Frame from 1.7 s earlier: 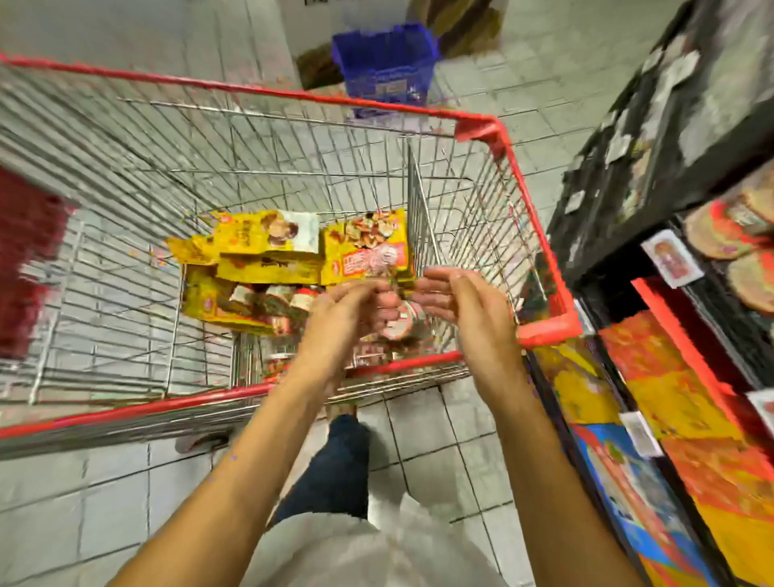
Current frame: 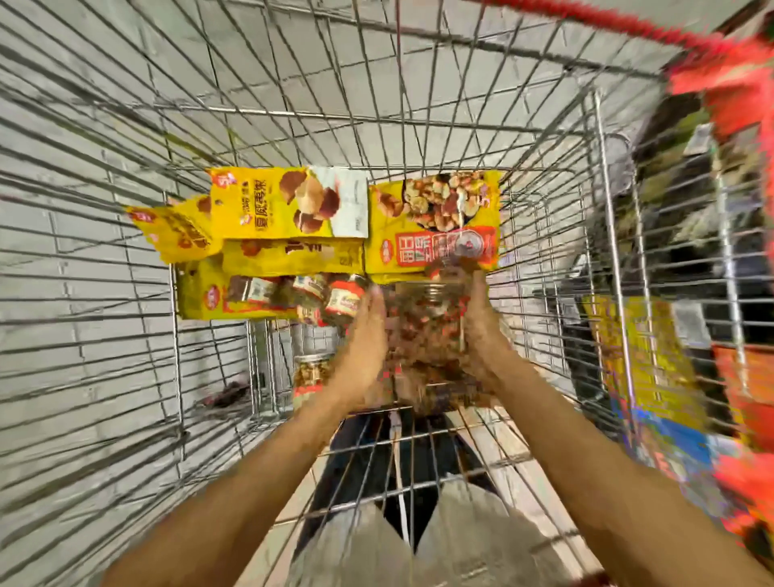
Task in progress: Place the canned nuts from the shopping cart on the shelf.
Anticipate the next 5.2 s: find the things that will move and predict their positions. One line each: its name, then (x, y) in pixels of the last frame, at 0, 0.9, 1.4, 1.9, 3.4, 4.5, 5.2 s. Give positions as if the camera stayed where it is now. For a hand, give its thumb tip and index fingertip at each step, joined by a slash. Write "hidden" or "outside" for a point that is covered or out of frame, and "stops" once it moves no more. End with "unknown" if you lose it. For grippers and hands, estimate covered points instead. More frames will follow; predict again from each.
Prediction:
cashew jar with red and yellow label: (429, 324) (445, 291) (547, 250) outside outside outside outside
cashew jar with red and yellow label: hidden (404, 393) (409, 258) outside outside outside outside
left hand: (373, 281)/(403, 295) (424, 366)/(408, 386) (375, 186)/(439, 225) unknown
right hand: (475, 270)/(431, 287) (485, 242)/(444, 261) (650, 212)/(574, 208) outside outside outside outside

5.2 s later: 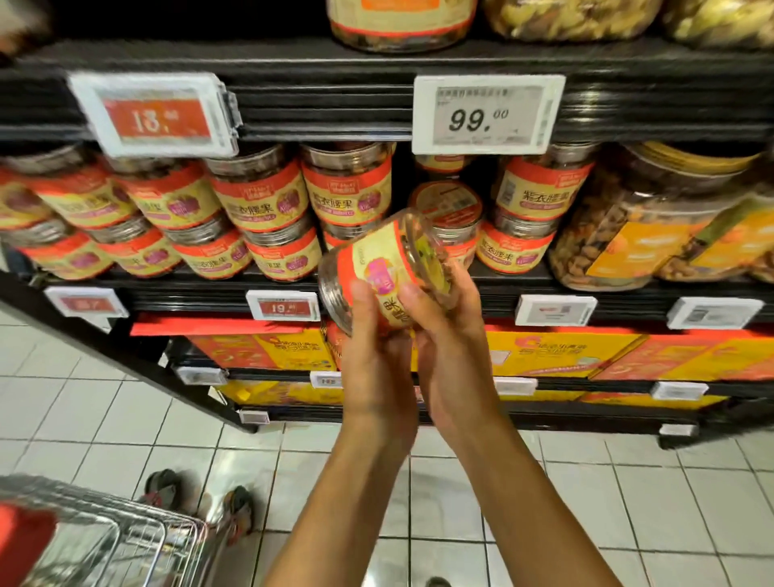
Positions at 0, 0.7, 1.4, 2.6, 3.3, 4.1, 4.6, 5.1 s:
cashew jar with red and yellow label: (387, 272) (436, 245) (458, 198) hidden hidden hidden hidden hidden
left hand: (364, 278)/(407, 262) (425, 197)/(405, 181) (397, 215)/(401, 183) unknown
right hand: (399, 291)/(417, 254) (496, 247)/(477, 228) (507, 221)/(487, 203) unknown

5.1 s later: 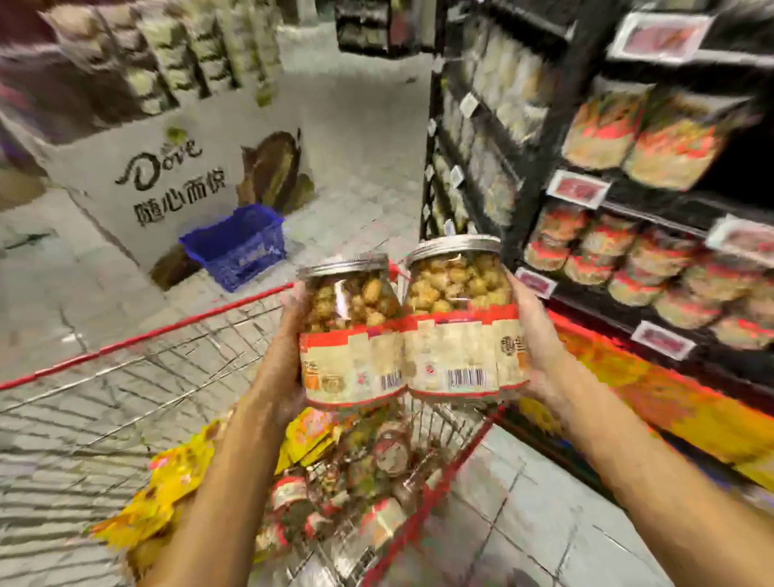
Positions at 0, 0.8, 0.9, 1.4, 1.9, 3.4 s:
large peanut jar with silver lid: (351, 333) outside outside outside outside outside
large peanut jar with silver lid: (464, 321) outside outside outside outside outside
left hand: (322, 296)/(370, 309) outside outside outside/(768, 148) outside outside
right hand: (488, 270)/(437, 292) outside outside outside outside outside

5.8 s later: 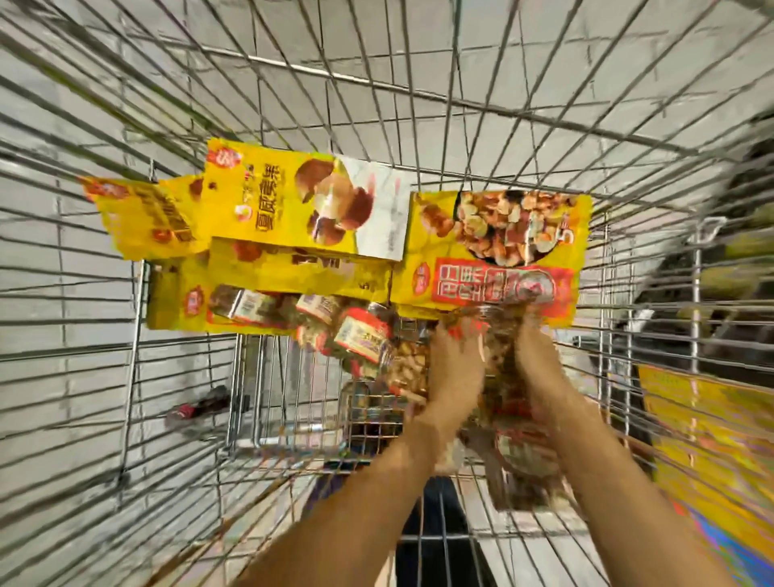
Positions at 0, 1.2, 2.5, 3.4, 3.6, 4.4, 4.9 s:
cashew jar with red and yellow label: (496, 339) (466, 355) hidden hidden outside outside hidden
cashew jar with red and yellow label: (363, 335) (349, 359) hidden hidden outside hidden hidden
left hand: (468, 320)/(458, 320) (367, 330)/(363, 341) unknown
right hand: (522, 305)/(491, 327) (526, 306)/(465, 317) unknown

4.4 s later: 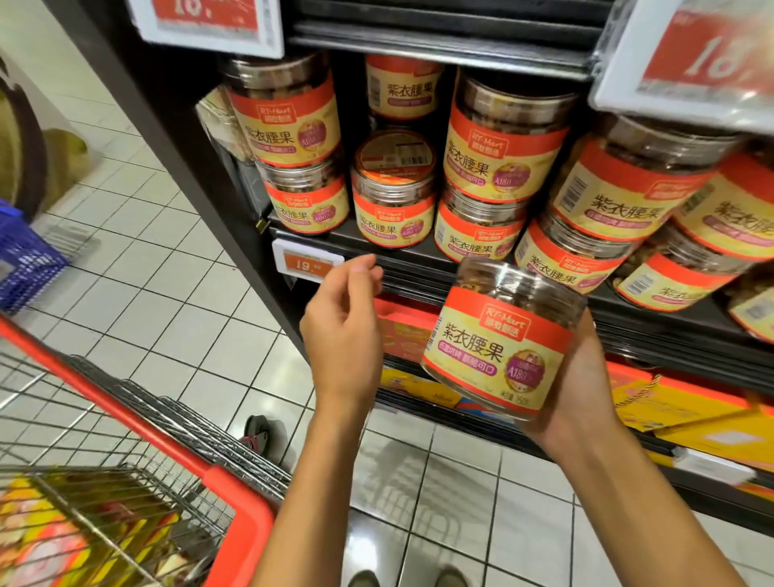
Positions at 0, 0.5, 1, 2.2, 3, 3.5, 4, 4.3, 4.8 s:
cashew jar with red and yellow label: (503, 339) (385, 291) (375, 136) (373, 120) stops
left hand: (359, 264)/(380, 256) (354, 232)/(362, 234) (281, 111)/(336, 99) outside outside unknown
right hand: (565, 287)/(503, 291) (513, 216)/(433, 234) (453, 166)/(413, 137) outside outside unknown

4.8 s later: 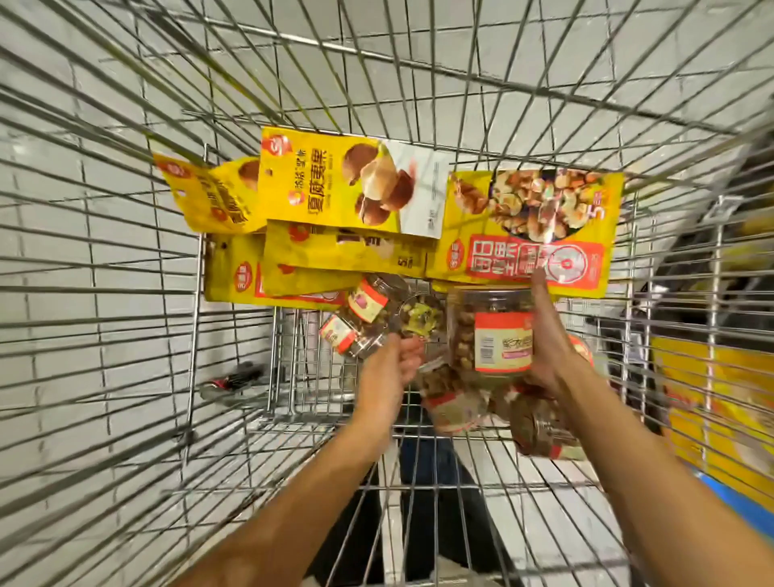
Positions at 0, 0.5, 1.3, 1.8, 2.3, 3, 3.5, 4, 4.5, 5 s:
cashew jar with red and yellow label: (493, 332) (475, 337) (545, 269) hidden hidden hidden outside outside outside outside
cashew jar with red and yellow label: hidden (405, 352) (383, 315) hidden hidden outside outside outside hidden hidden
left hand: (394, 332)/(425, 342) (393, 336)/(405, 347) (340, 269)/(402, 284) unknown
right hand: (536, 265)/(478, 280) (515, 288)/(468, 299) (662, 196)/(530, 209) unknown

